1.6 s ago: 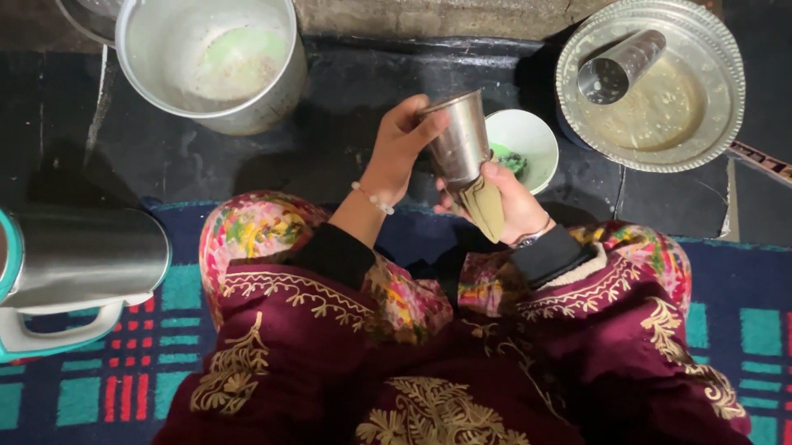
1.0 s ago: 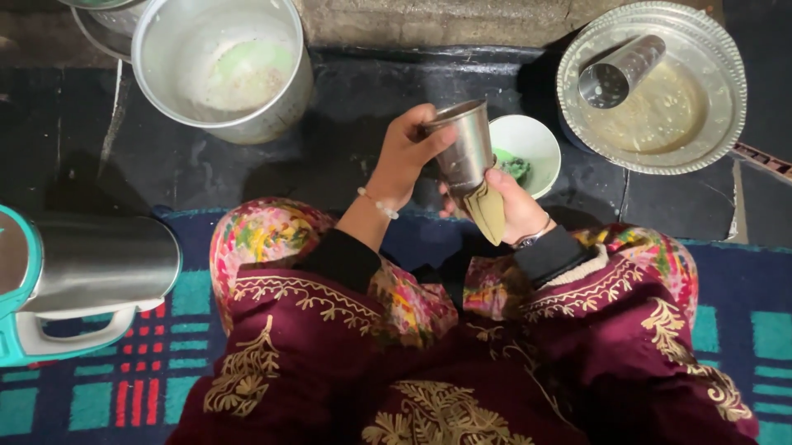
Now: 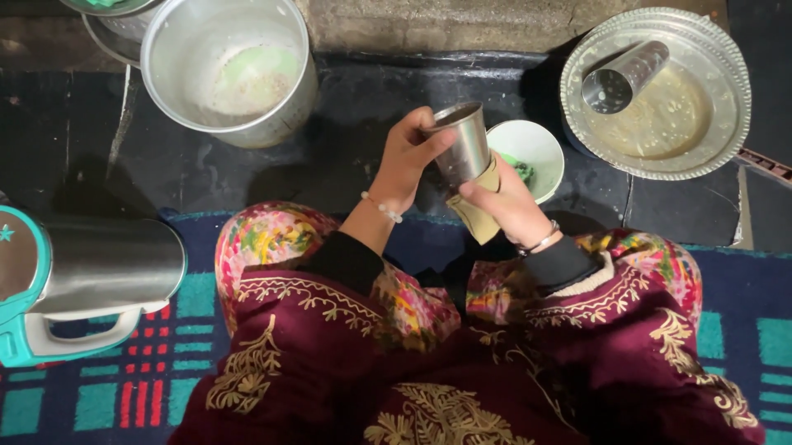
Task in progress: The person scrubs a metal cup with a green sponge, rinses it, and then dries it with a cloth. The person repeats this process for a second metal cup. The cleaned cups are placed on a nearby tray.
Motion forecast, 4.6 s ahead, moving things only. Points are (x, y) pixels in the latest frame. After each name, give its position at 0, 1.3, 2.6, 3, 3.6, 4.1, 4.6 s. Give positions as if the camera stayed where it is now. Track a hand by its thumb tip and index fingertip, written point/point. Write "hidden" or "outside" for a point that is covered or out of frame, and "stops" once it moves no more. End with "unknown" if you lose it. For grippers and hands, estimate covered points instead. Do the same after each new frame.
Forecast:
olive-green scrubbing cloth: (478, 208) (488, 184) (485, 210) (483, 188) (484, 182) (483, 185) (478, 203)
right hand: (452, 185)/(461, 148) (456, 186)/(477, 137) (468, 172)/(455, 162) (452, 187)/(466, 148) (447, 183)/(469, 138) (449, 188)/(468, 148) (454, 183)/(457, 162)

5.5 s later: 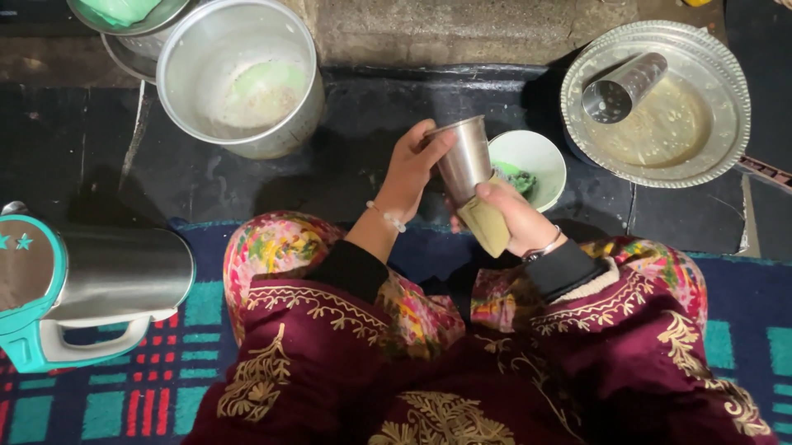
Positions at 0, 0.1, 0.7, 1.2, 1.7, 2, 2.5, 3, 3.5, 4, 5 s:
steel tumbler cup: (464, 159) (465, 154) (467, 155) (466, 150) (467, 152) (471, 157) (471, 157) (472, 156) (473, 146) (461, 157) (481, 191)
olive-green scrubbing cloth: (486, 221) (486, 198) (484, 204) (489, 190) (486, 201) (493, 217) (497, 217) (498, 217) (491, 203) (485, 179) (494, 202)
left hand: (457, 137)/(446, 143) (463, 142)/(443, 155) (463, 141)/(448, 153) (465, 140)/(444, 155) (462, 138)/(444, 151) (461, 136)/(448, 147) (463, 138)/(452, 144) (468, 141)/(452, 150) (470, 143)/(451, 142) (461, 141)/(440, 165) (484, 159)/(479, 181)
right hand: (469, 178)/(464, 195) (454, 197)/(472, 162) (455, 197)/(465, 165) (457, 195)/(475, 164) (458, 194)/(470, 166) (481, 174)/(462, 189) (489, 167)/(466, 192) (485, 172)/(469, 186) (464, 183)/(475, 159) (454, 203)/(482, 148) (472, 175)/(462, 166)

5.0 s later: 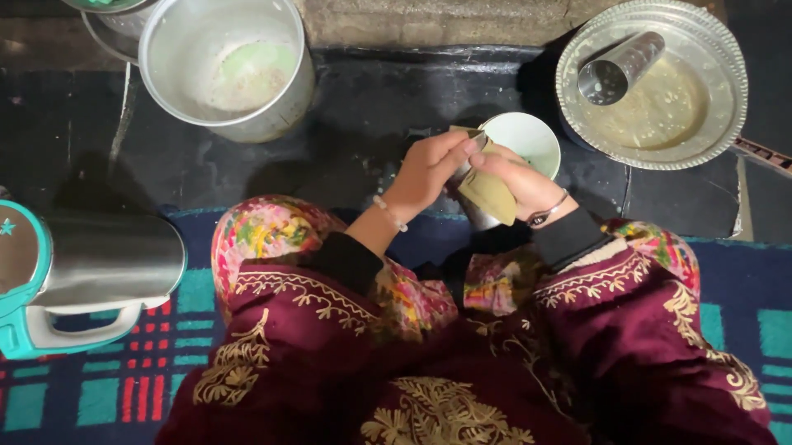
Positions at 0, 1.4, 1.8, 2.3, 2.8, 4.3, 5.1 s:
steel tumbler cup: (474, 177) (451, 158) (464, 168) (462, 192) (452, 164) (422, 131) (454, 129)
olive-green scrubbing cloth: (488, 188) (468, 192) (467, 195) (483, 204) (471, 212) (474, 157) (520, 142)
left hand: (476, 143)/(472, 166) (444, 122)/(437, 144) (466, 145)/(455, 162) (465, 145)/(461, 166) (450, 128)/(439, 155) (423, 101)/(420, 98) (465, 155)/(448, 92)
right hand: (465, 160)/(455, 152) (434, 192)/(456, 151) (437, 193)/(457, 155) (446, 178)/(447, 163) (438, 190)/(455, 164) (454, 172)/(472, 134) (524, 133)/(528, 112)

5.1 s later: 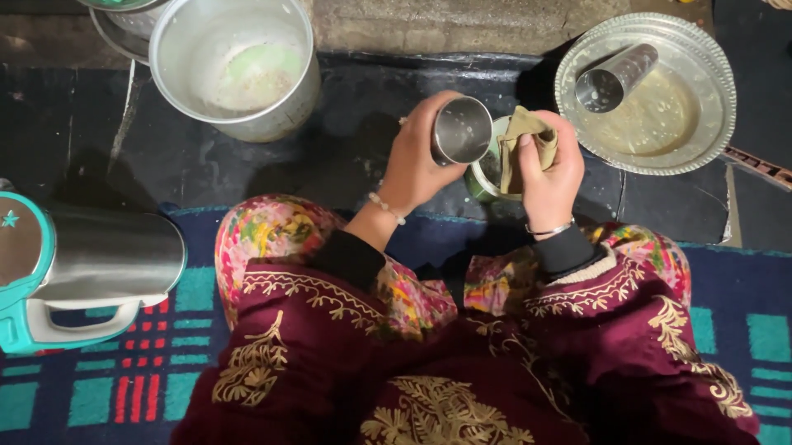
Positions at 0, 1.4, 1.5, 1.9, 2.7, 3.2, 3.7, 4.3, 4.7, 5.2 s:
steel tumbler cup: (460, 131) (470, 169) (477, 167) (472, 173) (466, 159) (462, 133) (465, 152) (463, 160) (472, 150) (463, 186)
olive-green scrubbing cloth: (525, 145) (498, 176) (507, 138) (498, 163) (501, 168) (500, 141) (493, 144) (487, 148) (475, 194) (474, 163)
left hand: (471, 156)/(456, 95) (477, 164)/(498, 135) (479, 166)/(500, 134) (471, 174)/(494, 139) (451, 177)/(469, 132) (446, 135)/(442, 106) (466, 130)/(446, 117) (448, 123)/(449, 122) (453, 123)/(454, 110) (455, 212)/(458, 159)
right hand: (529, 136)/(533, 116) (475, 154)/(484, 144) (480, 140)/(497, 127) (478, 153)/(474, 148) (486, 145)/(490, 139) (502, 143)/(495, 123) (485, 150)/(484, 130) (476, 157)/(477, 139) (483, 156)/(488, 136) (470, 175)/(467, 154)

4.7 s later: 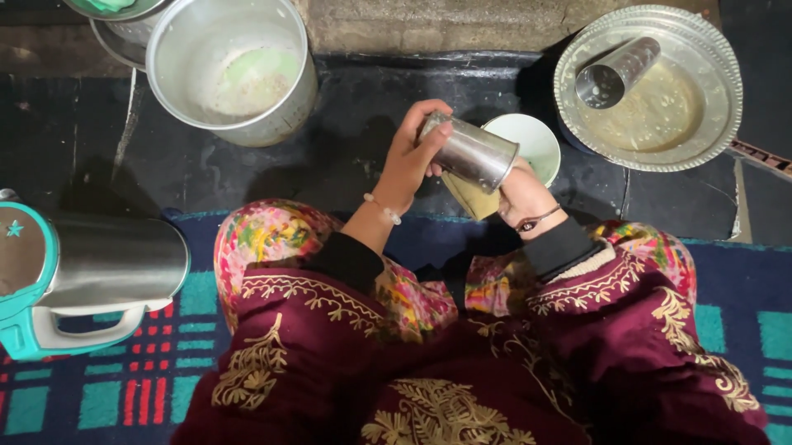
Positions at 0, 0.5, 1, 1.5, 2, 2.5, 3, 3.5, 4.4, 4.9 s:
steel tumbler cup: (469, 150) (461, 186) (455, 150) (445, 144) (456, 174) (455, 145) (462, 156) (457, 145) stops
olive-green scrubbing cloth: (473, 194) (472, 163) (493, 129) (479, 148) hidden hidden hidden hidden hidden hidden
left hand: (448, 123)/(449, 109) (454, 212)/(456, 159) (451, 178)/(443, 135) (436, 173)/(431, 130) (437, 189)/(451, 149) (450, 179)/(450, 126) (441, 165)/(454, 128) (435, 156)/(446, 118) (438, 165)/(443, 125) (435, 171)/(442, 127)
right hand: (481, 155)/(485, 135) (468, 175)/(464, 154) (495, 152)/(500, 114) (469, 166)/(473, 137) (454, 201)/(449, 185) (462, 171)/(472, 151) (448, 182)/(447, 161) (440, 169)/(452, 160) (438, 172)/(462, 169) (441, 168)/(456, 165)

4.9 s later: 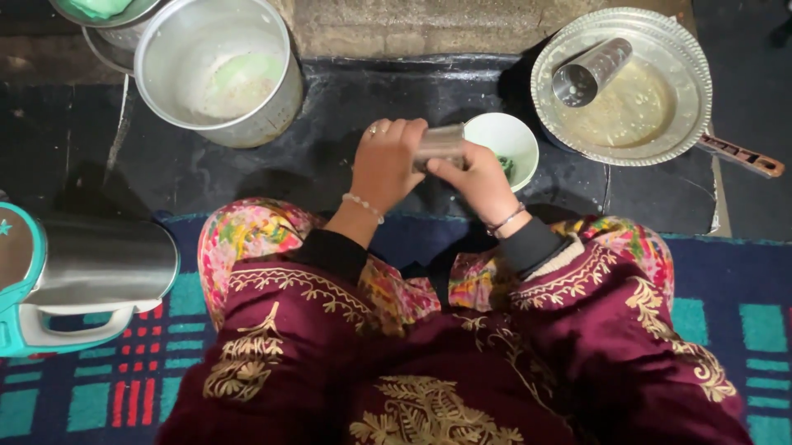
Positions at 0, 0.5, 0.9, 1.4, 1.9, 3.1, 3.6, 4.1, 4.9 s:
steel tumbler cup: (433, 146) (436, 146) (438, 148) (442, 152) (445, 149) (430, 164) (426, 167) (432, 161) (428, 161)
left hand: (418, 170)/(423, 126) (417, 158)/(421, 124) (432, 175)/(427, 131) (423, 171)/(427, 133) (416, 163)/(429, 125) (408, 124)/(403, 132) (401, 126)/(400, 139) (411, 122)/(413, 133) (405, 126)/(401, 139)
right hand: (421, 166)/(437, 163) (426, 161)/(446, 169) (435, 177)/(444, 163) (431, 179)/(440, 175) (435, 169)/(439, 158) (416, 198)/(429, 190) (406, 192)/(405, 168) (425, 181)/(420, 161) (425, 189)/(441, 189)

